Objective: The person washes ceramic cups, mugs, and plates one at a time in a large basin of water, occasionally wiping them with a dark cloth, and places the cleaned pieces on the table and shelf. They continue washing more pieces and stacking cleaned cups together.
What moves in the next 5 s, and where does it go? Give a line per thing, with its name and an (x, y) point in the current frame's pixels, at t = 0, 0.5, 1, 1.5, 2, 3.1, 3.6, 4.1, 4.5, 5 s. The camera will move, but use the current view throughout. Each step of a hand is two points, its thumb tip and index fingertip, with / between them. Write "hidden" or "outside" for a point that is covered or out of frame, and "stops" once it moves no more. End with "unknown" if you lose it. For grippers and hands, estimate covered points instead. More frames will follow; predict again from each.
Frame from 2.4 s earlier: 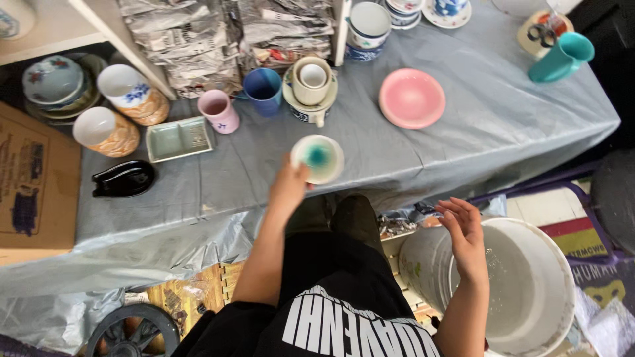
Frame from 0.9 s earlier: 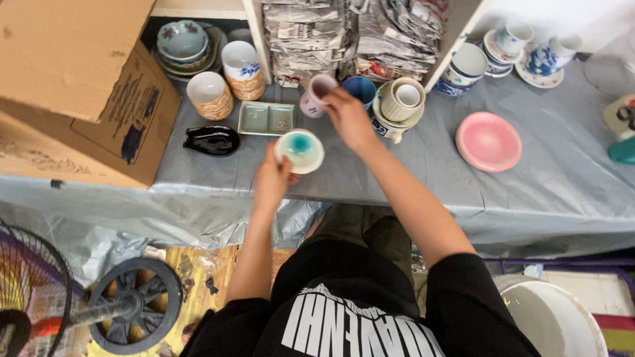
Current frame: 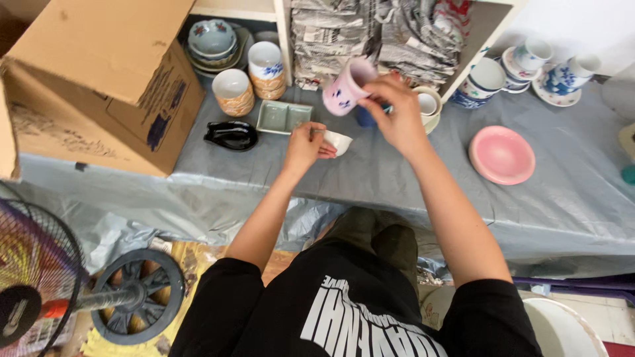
small white bowl with teal center: (335, 144) (352, 140) (331, 126) (326, 122) stops
pink cup with dark markings: (348, 86) (349, 112) (337, 111) (331, 108) (327, 112) stops
pink plate: (501, 156) (501, 156) (501, 156) (501, 156) (492, 156) outside (471, 337) outside outside outside
left hand: (322, 130)/(326, 125) (350, 153)/(335, 140) (339, 136)/(318, 125) (331, 140)/(313, 120) (377, 179)/(375, 161) (509, 334)/(517, 328) (463, 315)/(470, 303) (497, 338)/(489, 319) (545, 352)/(542, 339) (559, 352)/(558, 343)
right hand: (363, 103)/(366, 91) (358, 123)/(360, 114) (344, 123)/(342, 114) (344, 129)/(342, 108) (500, 175)/(528, 181) outside (470, 344)/(468, 349) outside outside outside

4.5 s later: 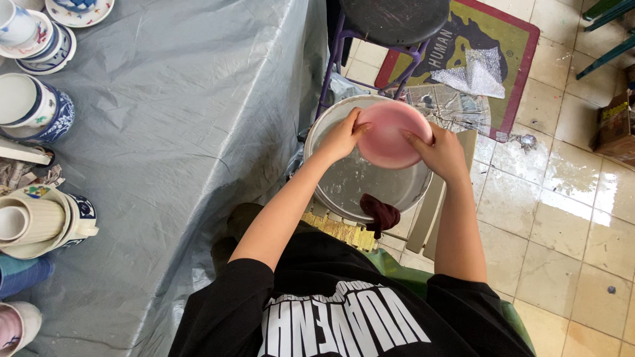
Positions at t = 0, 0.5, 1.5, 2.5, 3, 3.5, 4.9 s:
pink plate: (393, 135) (405, 128) (398, 124) (383, 140) (392, 132) (383, 139) (353, 144)
left hand: (370, 127)/(362, 119) (367, 125)/(363, 117) (366, 114)/(355, 117) (351, 127)/(342, 129) (356, 136)/(365, 116) (362, 114)/(364, 107) (334, 149)/(340, 142)
right hand: (405, 135)/(414, 134) (419, 131)/(427, 120) (421, 122)/(419, 112) (404, 140)/(408, 131) (416, 135)/(424, 122) (398, 147)/(401, 131) (369, 220)/(371, 207)

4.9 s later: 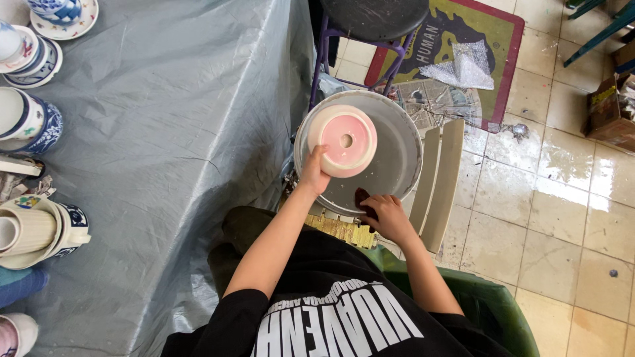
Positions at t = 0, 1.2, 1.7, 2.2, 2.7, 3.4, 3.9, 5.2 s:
pink plate: (343, 141) (351, 145) (359, 143) (365, 133) (361, 144) (358, 140) (350, 136) (390, 132)
dark maroon cloth: (365, 202) (352, 116) (380, 114) (401, 153) (353, 131) (395, 181) (384, 207) (383, 211)
left hand: (325, 147)/(331, 140) (331, 142)/(336, 133) (349, 146)/(351, 138) (332, 130)/(334, 127) (333, 143)/(340, 128) (345, 153)/(340, 128) (328, 142)/(339, 143) (354, 163)/(348, 123)
right hand: (363, 215)/(365, 202) (337, 143)/(336, 119) (382, 115)/(378, 101) (377, 154)/(389, 136) (338, 169)/(339, 139) (404, 181)/(404, 181) (372, 219)/(379, 204) (420, 138)/(422, 129)

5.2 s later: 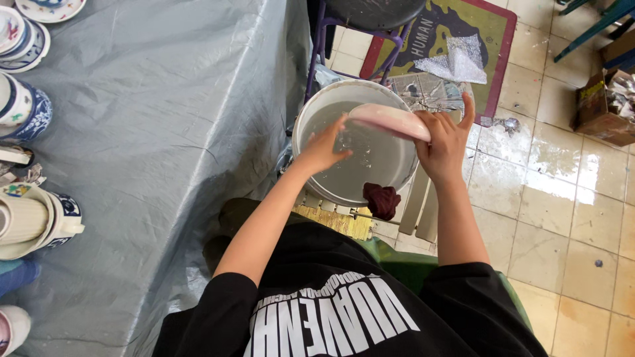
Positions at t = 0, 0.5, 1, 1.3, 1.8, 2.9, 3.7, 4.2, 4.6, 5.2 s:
pink plate: (389, 122) (401, 125) (406, 112) (409, 105) (373, 129) (360, 119) (142, 159) (131, 154) (135, 156) (108, 142)
stack of wide blue-and-white cups: (21, 107) (21, 107) (21, 107) (21, 107) (21, 107) (21, 107) (21, 107) (21, 107) (12, 109) (53, 99)
left hand: (351, 154)/(345, 113) (355, 122)/(360, 118) (365, 106)/(347, 102) (340, 108)/(341, 117) (352, 119)/(349, 113) (327, 145)/(330, 130) (173, 178)/(181, 180) (171, 170)/(185, 172) (175, 175)/(181, 179) (152, 152)/(155, 160)
right hand: (418, 128)/(421, 119) (425, 117)/(420, 115) (432, 108)/(427, 104) (433, 108)/(426, 106) (399, 120)/(397, 118) (383, 119)/(381, 110) (174, 137)/(184, 141) (74, 106)/(71, 98) (43, 124)/(65, 108) (105, 107)/(108, 107)

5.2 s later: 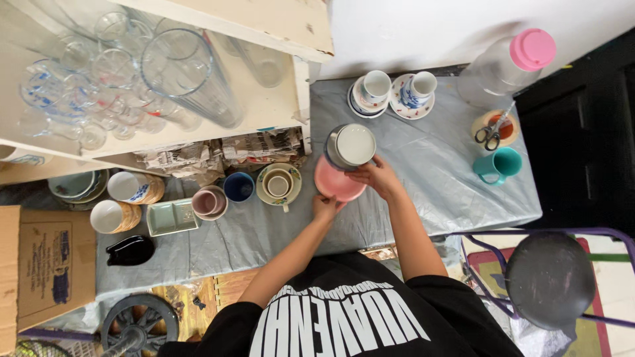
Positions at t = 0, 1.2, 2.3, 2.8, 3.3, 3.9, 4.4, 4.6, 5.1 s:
pink plate: (338, 178) (335, 146) (335, 142) stops
stack of wide blue-and-white cups: (351, 147) (341, 136) stops
floral saucer with blue-patterned cups: (413, 95) (413, 95) (410, 121) (402, 161) (389, 189) (390, 199) stops
small white cup: (424, 84) (424, 84) (420, 110) (410, 153) (396, 186) (398, 187) (406, 206) (410, 274) (413, 332)
left hand: (339, 187)/(334, 189) (341, 158)/(343, 156) (337, 155)/(336, 154) (339, 149)/(334, 150) (382, 197)/(374, 162) (394, 190)/(398, 161) (397, 204)/(400, 174) (394, 263)/(397, 233) (403, 322)/(407, 312)
right hand: (358, 160)/(356, 151) (349, 150)/(352, 139) (405, 134)/(401, 139) (394, 172)/(390, 175) (377, 195)/(372, 197) (375, 206)/(370, 205) (382, 247)/(381, 238) (380, 285)/(417, 277) (395, 315)/(415, 312)

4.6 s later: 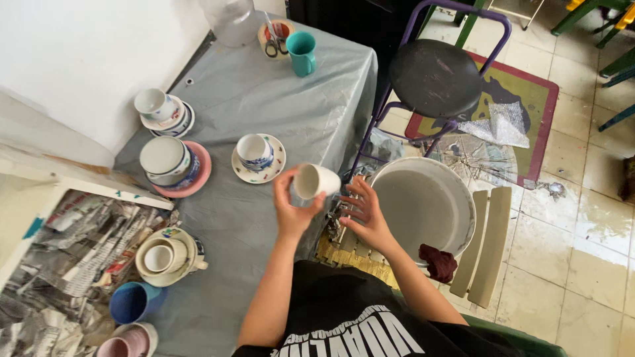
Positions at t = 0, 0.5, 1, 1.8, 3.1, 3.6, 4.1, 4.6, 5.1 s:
small white cup: (316, 181) (411, 218) (399, 209) (402, 216) (404, 210) (445, 192) (426, 208) (429, 208) (428, 214)
left hand: (323, 193)/(297, 173) (408, 224)/(402, 214) (409, 197)/(404, 202) (402, 206)/(390, 199) (401, 197)/(398, 194) (401, 194)/(407, 194) (413, 191)/(426, 196) (440, 213)/(413, 186) (425, 208)/(419, 195)
right hand: (343, 221)/(357, 182) (400, 227)/(408, 207) (392, 228)/(396, 202) (389, 219)/(397, 219) (396, 220)/(403, 198) (430, 197)/(441, 179) (415, 219)/(426, 193) (414, 230)/(438, 194) (429, 211)/(423, 204)

